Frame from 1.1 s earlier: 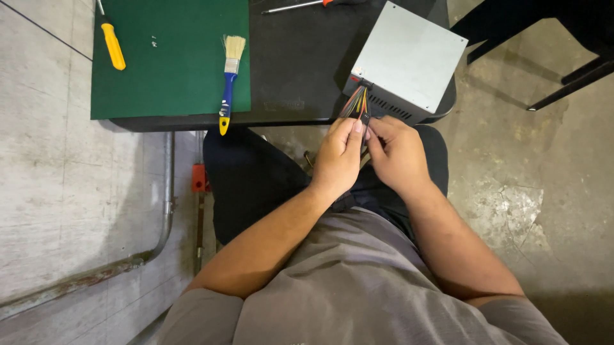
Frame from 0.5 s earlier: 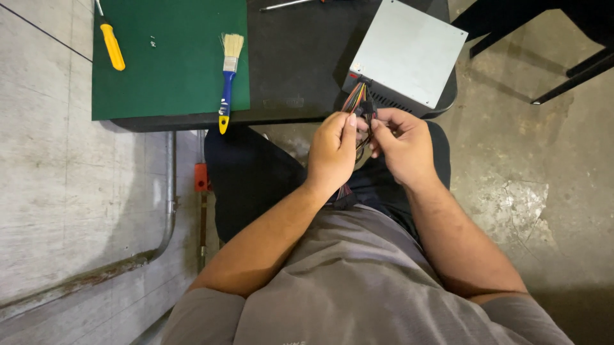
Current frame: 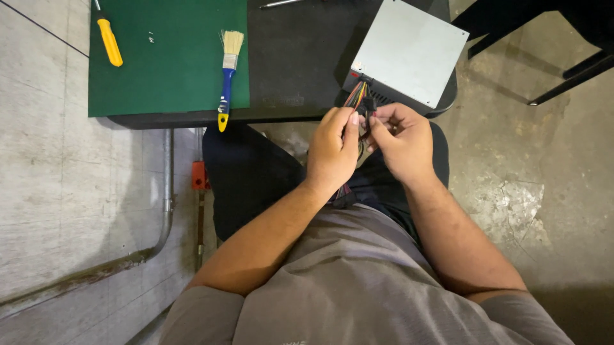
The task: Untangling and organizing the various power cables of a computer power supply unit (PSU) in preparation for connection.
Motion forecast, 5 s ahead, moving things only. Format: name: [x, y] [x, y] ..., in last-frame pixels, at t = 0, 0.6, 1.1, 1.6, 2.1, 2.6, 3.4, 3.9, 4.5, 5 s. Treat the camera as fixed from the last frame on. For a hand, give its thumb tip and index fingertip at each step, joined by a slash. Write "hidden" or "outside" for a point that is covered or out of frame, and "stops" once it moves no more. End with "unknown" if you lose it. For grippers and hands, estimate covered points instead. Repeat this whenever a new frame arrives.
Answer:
left hand: [355, 116]/[361, 124] [363, 115]/[359, 131] [365, 118]/[353, 131] [361, 121]/[353, 130] [360, 119]/[351, 131] [358, 120]/[350, 131] [359, 120]/[352, 129] [358, 122]/[352, 125] stops
right hand: [375, 120]/[372, 118] [378, 116]/[380, 117] [374, 117]/[378, 119] [379, 115]/[383, 120] [375, 112]/[384, 120] [379, 115]/[383, 121] [373, 115]/[378, 119] [380, 107]/[387, 112] [372, 114]/[374, 113] [371, 117]/[375, 114]

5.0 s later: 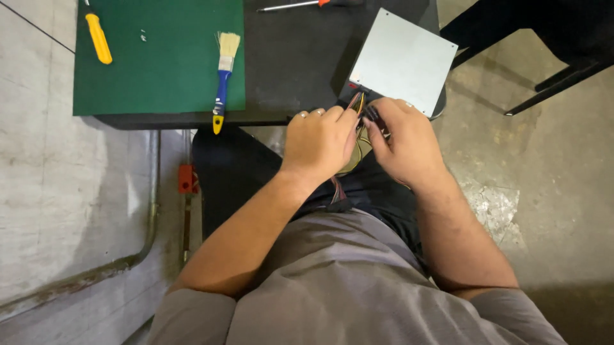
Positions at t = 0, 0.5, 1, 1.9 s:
left hand: [350, 126]/[347, 124] [349, 120]/[347, 118] [358, 128]/[351, 124] [356, 159]/[344, 154]
right hand: [366, 121]/[370, 118] [371, 119]/[365, 117] [366, 119]/[365, 115] [393, 110]/[383, 104]

